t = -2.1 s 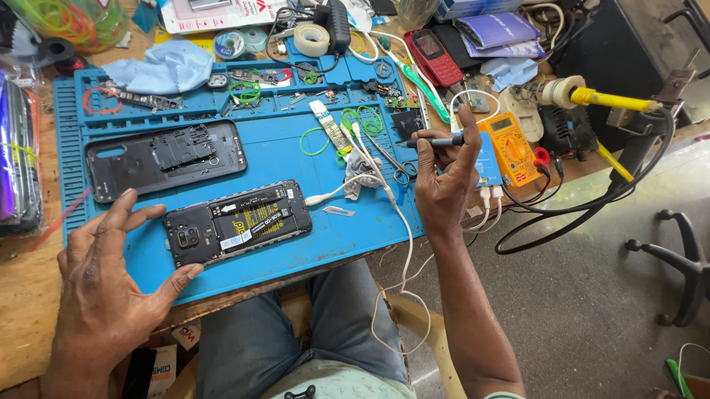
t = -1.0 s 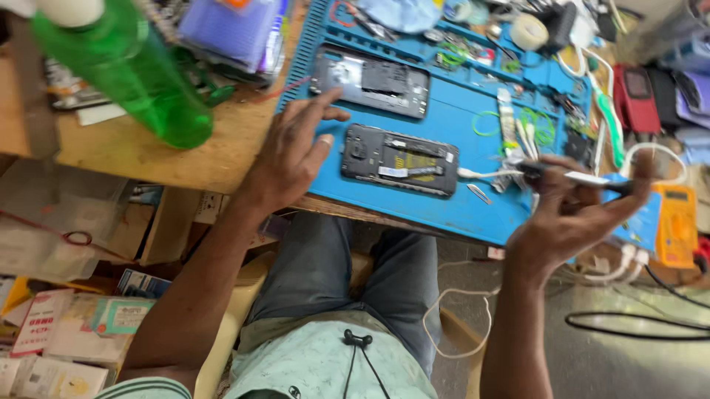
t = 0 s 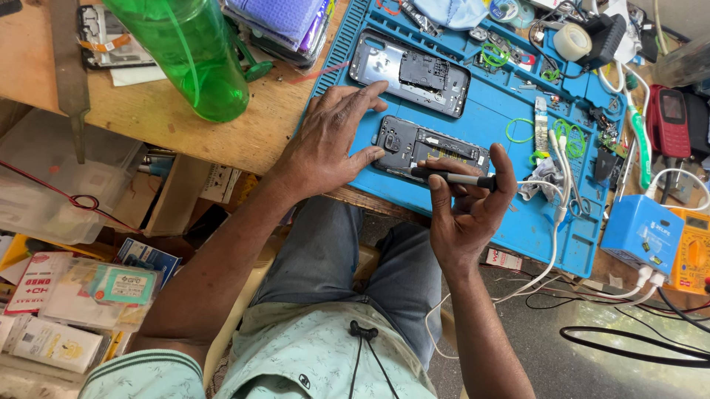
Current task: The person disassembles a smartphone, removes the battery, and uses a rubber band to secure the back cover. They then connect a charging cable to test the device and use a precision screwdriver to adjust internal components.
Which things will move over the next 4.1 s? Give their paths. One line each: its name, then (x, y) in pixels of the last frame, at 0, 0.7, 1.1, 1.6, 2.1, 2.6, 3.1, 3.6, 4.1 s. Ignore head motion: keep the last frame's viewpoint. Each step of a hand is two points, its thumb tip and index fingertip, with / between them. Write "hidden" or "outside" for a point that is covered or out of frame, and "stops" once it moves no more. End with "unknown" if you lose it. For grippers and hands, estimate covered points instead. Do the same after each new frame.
black and silver precision screwdriver: (453, 177) (418, 144) (413, 144) (422, 144) (622, 180) (675, 253) (678, 258) (671, 256) (673, 256)
small steel scissors: (575, 195) (575, 195) (575, 195) (575, 195) (575, 195) (575, 195) (576, 200) (559, 209) (559, 209)
flat black plastic piece: (605, 164) (605, 164) (605, 164) (605, 164) (605, 164) (605, 164) (605, 164) (611, 179) (644, 84)
left hand: (379, 156)/(382, 80) (363, 156)/(388, 85) (371, 171)/(387, 86) (370, 169)/(385, 87) (373, 172)/(395, 87) (606, 212)/(629, 193) (586, 220)/(585, 207) (618, 184)/(635, 174) (640, 82)/(649, 81)
right hand: (435, 179)/(494, 155) (398, 150)/(412, 95) (394, 154)/(410, 97) (392, 158)/(406, 101) (611, 174)/outside (674, 246)/outside (676, 252)/outside (672, 251)/outside (674, 251)/outside

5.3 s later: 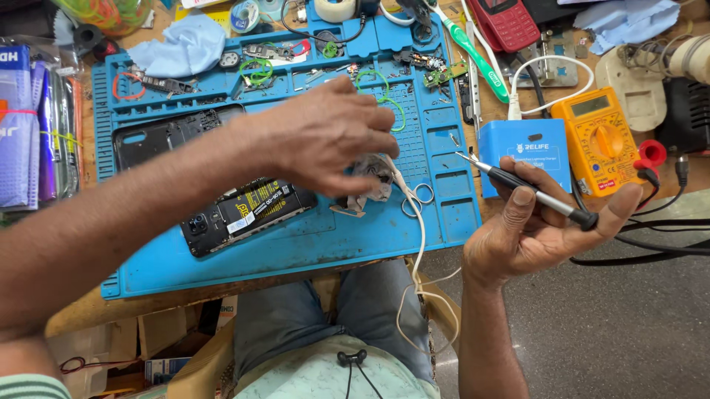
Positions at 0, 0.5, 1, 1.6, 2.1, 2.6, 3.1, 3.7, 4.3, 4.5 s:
black and silver precision screwdriver: (532, 193) (531, 194) (527, 192) (527, 194) (474, 63) (466, 61) (471, 62) (369, 191) (366, 203) (367, 202)
small steel scissors: (405, 188) (405, 188) (375, 219) (372, 206) stops
white multi-head charging cable: (401, 182) (371, 239) (384, 234) stops
left hand: (375, 188)/(376, 154) (338, 221)/(353, 217) (385, 190)/(399, 179) (334, 114)/(349, 103) (267, 249)/(272, 220) (146, 263)/(121, 245) (151, 259)/(124, 237) (221, 254)/(181, 189) (243, 259)/(214, 206) (244, 255)/(214, 205)
right hand: (530, 185)/(631, 203) (528, 186)/(628, 206) (523, 186)/(618, 195) (525, 190)/(615, 199) (458, 69)/(515, 11) (449, 61)/(493, 9) (454, 61)/(502, 9) (360, 188)/(425, 147) (354, 201)/(399, 173) (356, 202)/(401, 174)

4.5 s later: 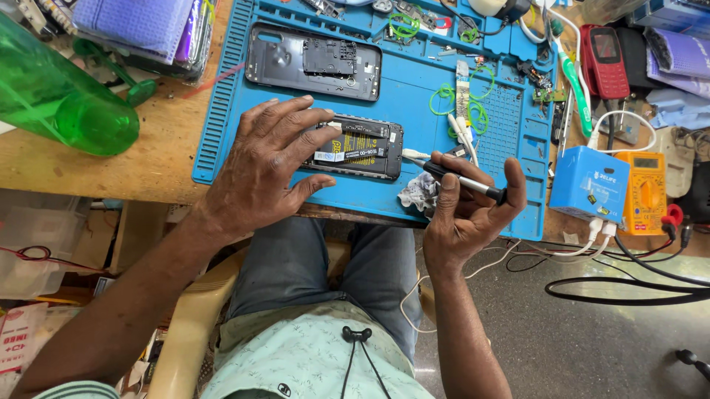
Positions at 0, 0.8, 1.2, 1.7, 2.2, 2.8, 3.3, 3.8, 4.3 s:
black and silver precision screwdriver: (461, 181) (460, 181) (444, 153) (427, 141) (429, 134) (424, 139) (488, 113) (532, 186) (599, 218)
left hand: (333, 188)/(336, 131) (332, 191)/(336, 130) (333, 197)/(341, 136) (328, 200)/(340, 142) (327, 200)/(340, 145) (332, 192)/(338, 126) (326, 181)/(329, 113) (288, 169)/(281, 95) (389, 222)/(411, 148)
right hand: (449, 178)/(508, 166) (451, 178)/(506, 164) (430, 155)/(465, 118) (412, 144)/(432, 96) (407, 141)/(435, 84) (404, 144)/(423, 86) (456, 122)/(537, 59) (539, 164)/(590, 129) (630, 206)/(640, 177)

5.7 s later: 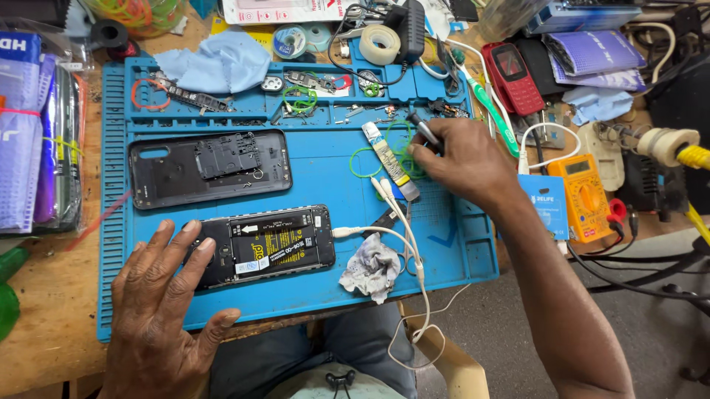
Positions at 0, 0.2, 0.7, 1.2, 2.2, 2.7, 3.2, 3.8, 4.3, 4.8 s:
black and silver precision screwdriver: (427, 134) (412, 151) (429, 128) (445, 153) (484, 178) (375, 171) (481, 141) (467, 197) (465, 200) (462, 194)
white and yellow glue tube: (389, 161) (389, 161) (408, 171) (433, 193) stops
green rubber band: (366, 162) (366, 162) (378, 165) (366, 121) (367, 211) (353, 147) outside hidden hidden hidden
bunch of green rubber bands: (408, 157) (402, 158) (413, 142) (435, 191) (464, 212) (360, 168) outside hidden hidden hidden
small tangle of green rubber bands: (298, 100) (298, 100) (298, 100) (298, 100) (298, 100) (298, 100) (298, 100) (319, 94) (302, 109) (299, 109)
left hand: (239, 311)/(207, 245) (243, 307)/(217, 249) (367, 179)/(372, 168) (357, 139)/(363, 136) (365, 200)/(365, 199) (349, 120)/(361, 131) outside (315, 94)/(313, 71) (286, 86)/(304, 86) (292, 100)/(298, 91)
right hand: (409, 152)/(419, 150) (397, 172)/(417, 158) (422, 143)/(427, 131) (434, 174)/(447, 177) (463, 191)/(462, 192) (365, 177)/(368, 156) (451, 153)/(447, 125) (442, 194)/(449, 172) (440, 196)/(448, 176) (437, 195)/(444, 174)

